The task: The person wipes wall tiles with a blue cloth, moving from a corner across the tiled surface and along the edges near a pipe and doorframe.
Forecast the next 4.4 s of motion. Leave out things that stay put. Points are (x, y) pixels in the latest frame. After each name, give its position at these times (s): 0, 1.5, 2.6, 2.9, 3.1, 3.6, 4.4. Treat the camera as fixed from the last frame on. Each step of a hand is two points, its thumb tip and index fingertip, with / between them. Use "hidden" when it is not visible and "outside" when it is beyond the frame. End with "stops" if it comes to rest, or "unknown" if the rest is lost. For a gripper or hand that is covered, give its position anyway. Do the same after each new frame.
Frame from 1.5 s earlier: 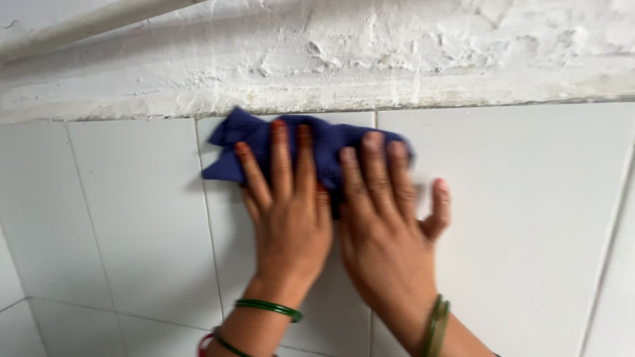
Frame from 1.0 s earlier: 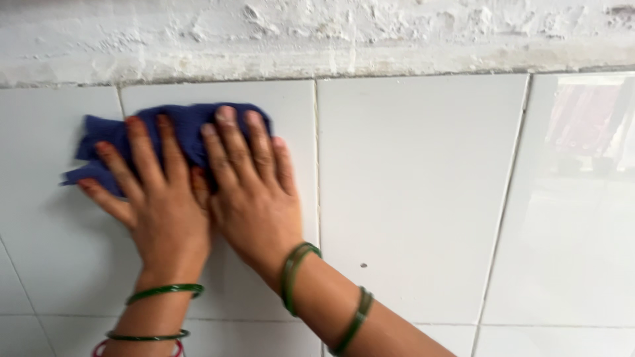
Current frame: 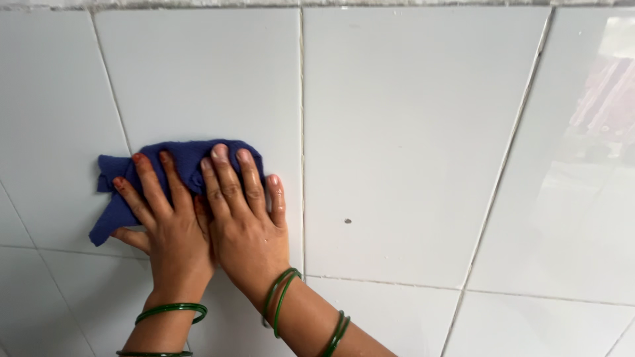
blue cloth: (181, 174) (275, 189) (355, 255) (260, 215) (341, 182) (375, 242) (378, 254)
left hand: (208, 194)/(171, 155) (276, 224)/(271, 175) (372, 295)/(387, 254) (281, 248)/(261, 192) (364, 229)/(360, 173) (401, 294)/(414, 246) (402, 298)/(418, 252)
right hand: (211, 205)/(214, 159) (290, 226)/(317, 182) (375, 304)/(408, 283) (290, 249)/(302, 211) (372, 241)/(393, 197) (403, 306)/(437, 280) (411, 309)/(436, 282)

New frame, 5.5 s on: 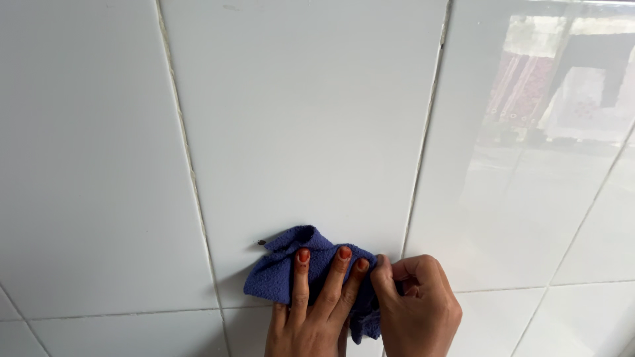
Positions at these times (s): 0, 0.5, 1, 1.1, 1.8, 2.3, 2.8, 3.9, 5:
blue cloth: (317, 272) (321, 271) (322, 278) (318, 249) (284, 276) (111, 279) (156, 268) (137, 258) (125, 255)
left hand: (340, 300)/(360, 262) (340, 302)/(361, 261) (344, 306)/(366, 261) (331, 290)/(370, 237) (316, 289)/(304, 257) (174, 294)/(129, 249) (183, 298)/(147, 252) (177, 301)/(148, 245) (156, 297)/(147, 237)
right hand: (382, 260)/(393, 280) (399, 253)/(404, 270) (392, 283)/(399, 284) (395, 271)/(384, 255) (305, 290)/(308, 266) (162, 296)/(155, 257) (222, 283)/(196, 251) (201, 301)/(183, 258) (186, 295)/(156, 256)

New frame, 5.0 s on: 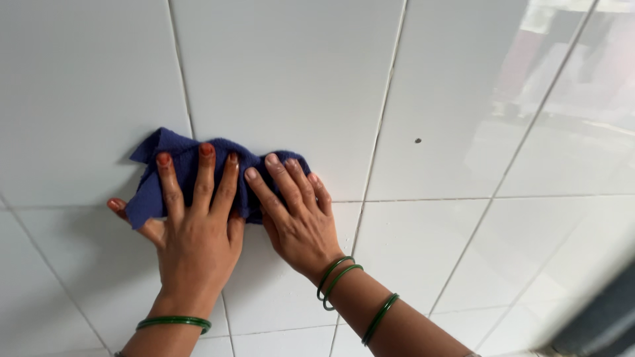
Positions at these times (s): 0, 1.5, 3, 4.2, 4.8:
blue cloth: (220, 178) (153, 156) (161, 206) (199, 187) (242, 307)
left hand: (241, 213)/(235, 165) (158, 189)/(143, 139) (178, 231)/(147, 191) (213, 216)/(187, 173) (253, 336)/(243, 297)
right hand: (266, 211)/(251, 177) (179, 206)/(161, 155) (177, 244)/(172, 202) (219, 218)/(199, 183) (278, 328)/(255, 306)

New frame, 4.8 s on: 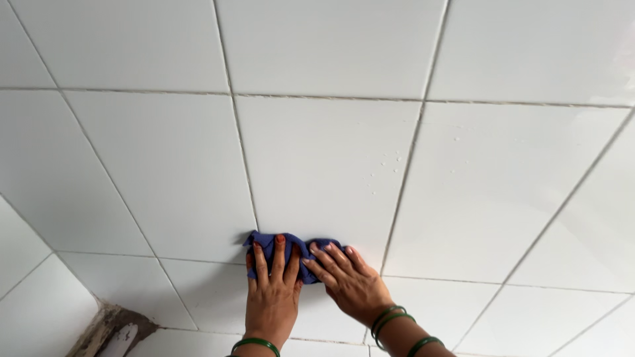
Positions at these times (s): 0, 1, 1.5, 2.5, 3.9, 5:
blue cloth: (296, 256) (346, 235) (376, 162) (413, 198) (304, 246) (182, 263)
left hand: (303, 284)/(297, 247) (350, 269)/(354, 226) (383, 196)/(376, 145) (416, 235)/(423, 191) (297, 267)/(321, 241) (230, 279)/(195, 260)
right hand: (327, 283)/(308, 257) (362, 276)/(361, 243) (389, 201)/(395, 158) (423, 242)/(429, 202) (286, 290)/(323, 254) (211, 300)/(157, 280)

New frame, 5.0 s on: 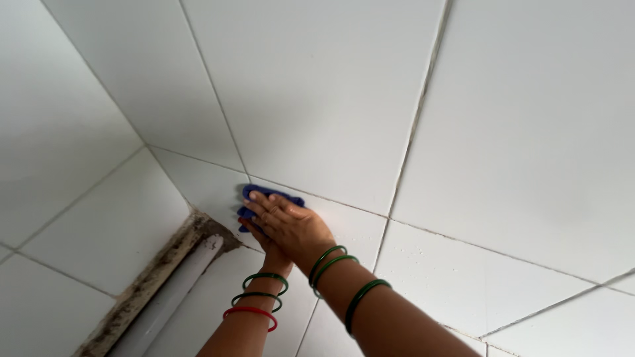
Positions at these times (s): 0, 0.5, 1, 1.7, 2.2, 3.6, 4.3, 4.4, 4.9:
blue cloth: (268, 203) (323, 225) (296, 235) (332, 228) (362, 257) (419, 280) (421, 293) (434, 284) (558, 247)
left hand: (307, 228)/(277, 202) (369, 243)/(349, 219) (329, 253)/(306, 232) (371, 236)/(378, 239) (375, 271)/(340, 240) (420, 310)/(410, 271) (430, 313)/(427, 294) (443, 303)/(440, 289) (555, 264)/(533, 245)
right hand: (297, 253)/(247, 219) (335, 264)/(299, 241) (305, 269)/(282, 241) (349, 260)/(322, 239) (377, 296)/(372, 270) (430, 315)/(427, 287) (446, 310)/(443, 290) (463, 298)/(460, 281) (622, 282)/(631, 268)

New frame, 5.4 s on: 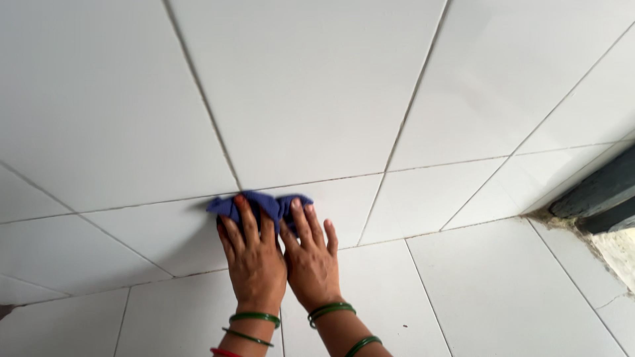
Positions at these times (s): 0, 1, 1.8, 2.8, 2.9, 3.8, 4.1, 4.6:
blue cloth: (262, 208) (302, 252) (343, 222) (420, 145) (391, 186) (414, 161) (418, 190) (413, 229)
left hand: (274, 236)/(264, 201) (284, 245)/(296, 242) (330, 244)/(337, 226) (399, 202)/(402, 165) (386, 222)/(395, 190) (389, 229)/(395, 183) (401, 237)/(416, 192) (386, 255)/(403, 232)
right hand: (287, 247)/(281, 218) (312, 249)/(308, 241) (320, 237)/(354, 220) (406, 146)/(429, 145) (398, 170)/(407, 184) (387, 170)/(432, 162) (423, 180)/(432, 191) (457, 222)/(409, 222)

